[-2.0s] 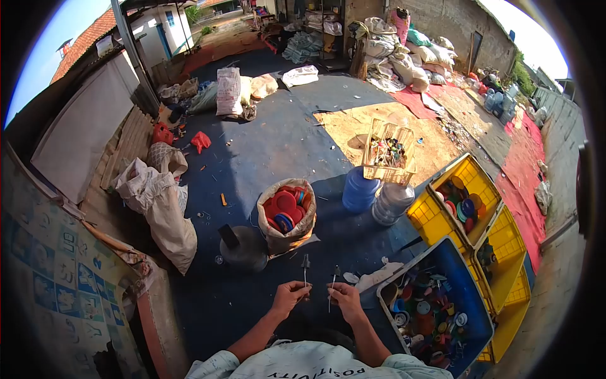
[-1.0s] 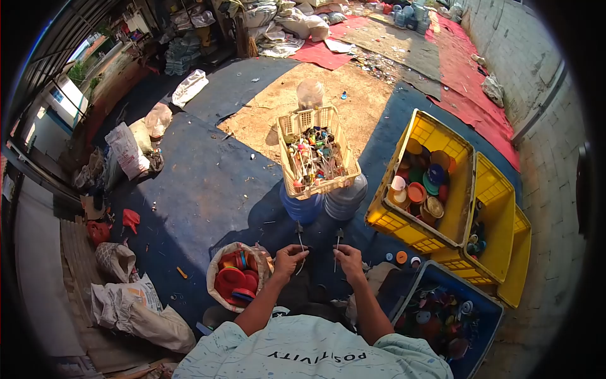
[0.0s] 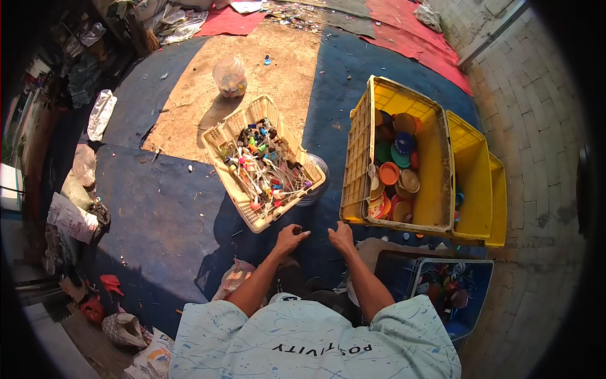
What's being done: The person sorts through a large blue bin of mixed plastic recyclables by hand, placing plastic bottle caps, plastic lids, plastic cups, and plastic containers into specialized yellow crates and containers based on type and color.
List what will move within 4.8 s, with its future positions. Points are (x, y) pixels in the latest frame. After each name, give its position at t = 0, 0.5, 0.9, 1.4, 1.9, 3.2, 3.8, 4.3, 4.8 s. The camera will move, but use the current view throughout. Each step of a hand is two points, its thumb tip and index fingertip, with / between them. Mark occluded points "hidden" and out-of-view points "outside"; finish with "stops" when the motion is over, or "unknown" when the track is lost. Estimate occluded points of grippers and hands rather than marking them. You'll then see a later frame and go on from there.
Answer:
round orange lid: hidden hidden (426, 303) (426, 303) (426, 303) (469, 311) (476, 310) (459, 312) (428, 348)
round orange lid: hidden (433, 291) (433, 291) (433, 291) (433, 291) hidden (441, 298) (443, 323) (396, 366)
left hand: (308, 233)/(299, 228) (379, 286)/(371, 289) (424, 345)/(419, 347) (438, 333)/(435, 333) (445, 320)/(440, 320) (431, 298)/(431, 292) (447, 304)/(442, 303) (446, 331)/(441, 330) outside/(390, 375)
right hand: (330, 229)/(339, 223) (382, 309)/(385, 300) (417, 368)/(419, 363) (441, 356)/(442, 353) (448, 316)/(449, 312) (477, 310)/(478, 308) (476, 311)/(476, 312) (466, 313)/(466, 305) (436, 353)/(435, 349)

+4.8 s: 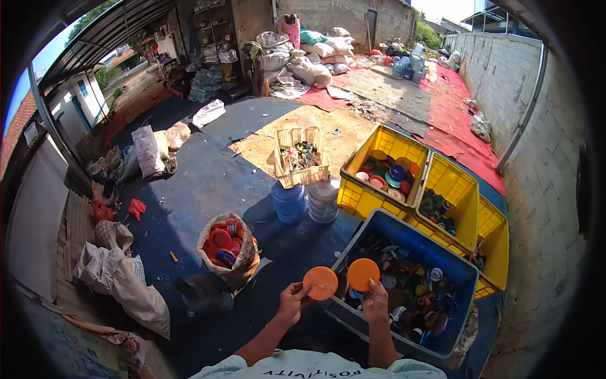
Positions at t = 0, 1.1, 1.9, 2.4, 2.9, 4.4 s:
round orange lid: (364, 275) (330, 210) (375, 181) (384, 194) (401, 193) (401, 193)
round orange lid: (320, 283) (302, 209) (352, 154) (369, 174) (388, 181) (388, 181)
left hand: (308, 285)/(308, 283) (291, 202)/(292, 205) (345, 139)/(345, 144) (367, 160)/(365, 163) (375, 170)/(373, 175) (359, 270)/(358, 272)
right hand: (373, 281)/(373, 278) (328, 204)/(332, 206) (370, 160)/(374, 163) (387, 176)/(388, 179) (396, 179)/(397, 183) (341, 325)/(345, 324)

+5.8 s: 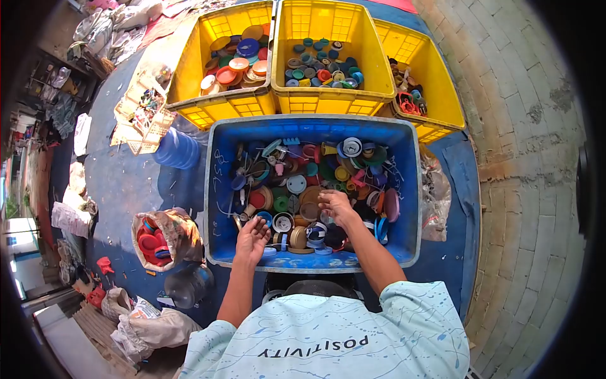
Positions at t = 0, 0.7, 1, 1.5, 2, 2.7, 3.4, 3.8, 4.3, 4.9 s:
teal cap: hidden hidden hidden (341, 188) (339, 214) (343, 193) (357, 71) hidden hidden hidden
white ringed cap: (282, 223) (282, 223) (282, 223) (282, 223) (283, 223) (299, 179) (342, 59) hidden hidden hidden
left hand: (255, 218)/(258, 218) (253, 236)/(255, 235) (253, 232)/(256, 231) (273, 212)/(267, 205) (280, 213)/(279, 210) (296, 179)/(291, 181) (322, 62)/(320, 70) (282, 138)/(285, 140) (291, 201)/(294, 203) (304, 212)/(307, 214)
right hand: (322, 194)/(322, 193) (309, 164)/(309, 169) (310, 171)/(311, 173) (348, 190)/(348, 190) (346, 216)/(346, 215) (351, 196)/(349, 194) (366, 83)/(362, 85) (370, 133)/(368, 130) (382, 182)/(382, 180) (353, 175)/(354, 173)

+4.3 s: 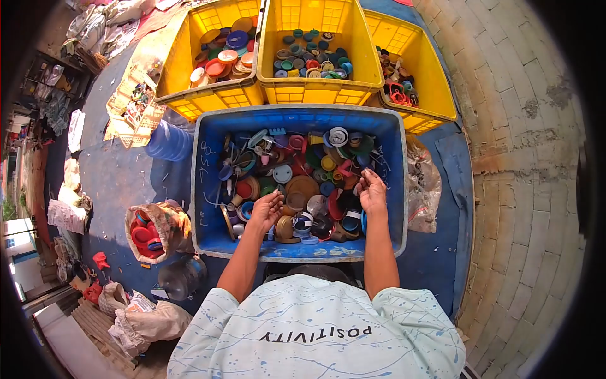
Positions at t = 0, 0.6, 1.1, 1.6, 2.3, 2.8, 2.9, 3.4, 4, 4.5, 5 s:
small yellow cup: (316, 139) (316, 139) (316, 139) (316, 139) (302, 165) (298, 199) (299, 202) (281, 203) (274, 205) (281, 204) (291, 200)
white pump with thin tube: hidden hidden hidden hidden (292, 163) (316, 181) (317, 182) (315, 184) (379, 162) hidden hidden
small purple cup: hidden hidden hidden hidden hidden (363, 158) (363, 158) (363, 158) (363, 158) (363, 165) (360, 188)
left hand: (276, 190)/(279, 193) (289, 201)/(292, 204) (285, 202)/(288, 204) (273, 202)/(276, 204) (292, 197)/(282, 184) (305, 208)/(297, 193) (306, 211)/(299, 196) (293, 210)/(283, 202) (287, 210)/(271, 196) (293, 209)/(279, 195) (302, 207)/(295, 194)
right hand: (367, 171)/(368, 170) (339, 164)/(340, 162) (321, 167)/(321, 165) (309, 143)/(314, 145) (306, 170)/(308, 175) (316, 189)/(314, 190) (317, 188)/(313, 188) (323, 185)/(319, 191) (367, 170)/(371, 169) (361, 169)/(367, 165) (369, 182)/(360, 178)

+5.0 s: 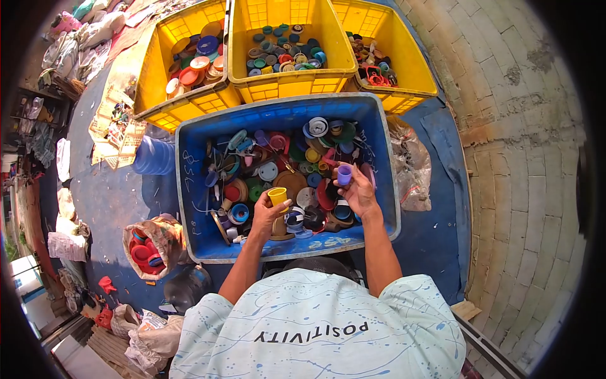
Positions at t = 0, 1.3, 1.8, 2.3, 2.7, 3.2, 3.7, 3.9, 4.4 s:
small yellow cup: (277, 197) (423, 130) (441, 72) hidden hidden hidden hidden hidden hidden
small purple cup: (344, 175) (436, 145) (420, 74) hidden hidden hidden hidden hidden hidden
large red lid: (325, 194) (325, 194) (325, 194) (325, 194) (325, 194) (325, 194) (325, 203) (333, 190) (381, 163)
left hand: (289, 202)/(280, 190) (430, 133)/(421, 128) (417, 75)/(412, 76) (302, 198)/(304, 198) (254, 225)/(257, 224) (237, 232)/(242, 231) (268, 209)/(271, 209) (288, 200)/(290, 200) (350, 200)/(343, 200)
right hand: (353, 168)/(343, 165) (437, 147)/(435, 140) (435, 101)/(434, 98) (404, 178)/(405, 172) (325, 204)/(326, 198) (325, 192)/(320, 187) (322, 196)/(325, 189) (336, 187)/(340, 177) (398, 164)/(400, 160)

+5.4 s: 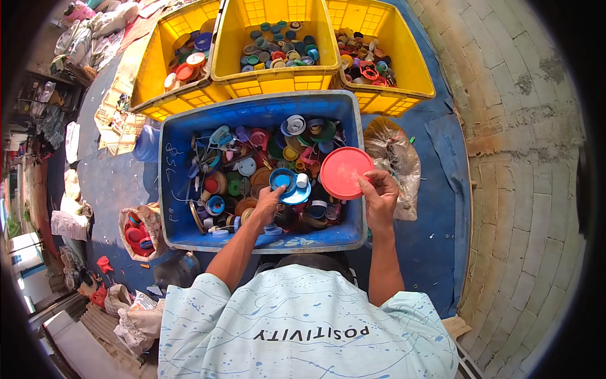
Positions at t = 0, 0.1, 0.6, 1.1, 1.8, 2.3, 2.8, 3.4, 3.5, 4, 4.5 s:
large red lid: (347, 173) (337, 172) (306, 170) (257, 172) (162, 234) (148, 181) (171, 130) (192, 91) (198, 79) (212, 83) (212, 83)
large light blue lid: (294, 189) (280, 187) (245, 193) (193, 227) (143, 269) (129, 214) (133, 142) (160, 79) (167, 71) (190, 82) (190, 82)
left hand: (285, 186)/(286, 189) (269, 182)/(270, 188) (227, 197)/(235, 200) (181, 249)/(183, 245) (129, 290)/(132, 287) (110, 229)/(112, 226) (103, 150)/(106, 151) (120, 77)/(124, 78) (126, 67)/(130, 69) (124, 89)/(131, 92) (111, 120)/(117, 122)
right hand: (361, 179)/(367, 175) (351, 177)/(355, 173) (311, 180)/(315, 168) (245, 201)/(245, 196) (134, 263)/(137, 264) (116, 199)/(119, 198) (124, 137)/(129, 136) (131, 83)/(137, 82) (136, 70)/(143, 69) (126, 98)/(133, 97) (112, 140)/(119, 138)

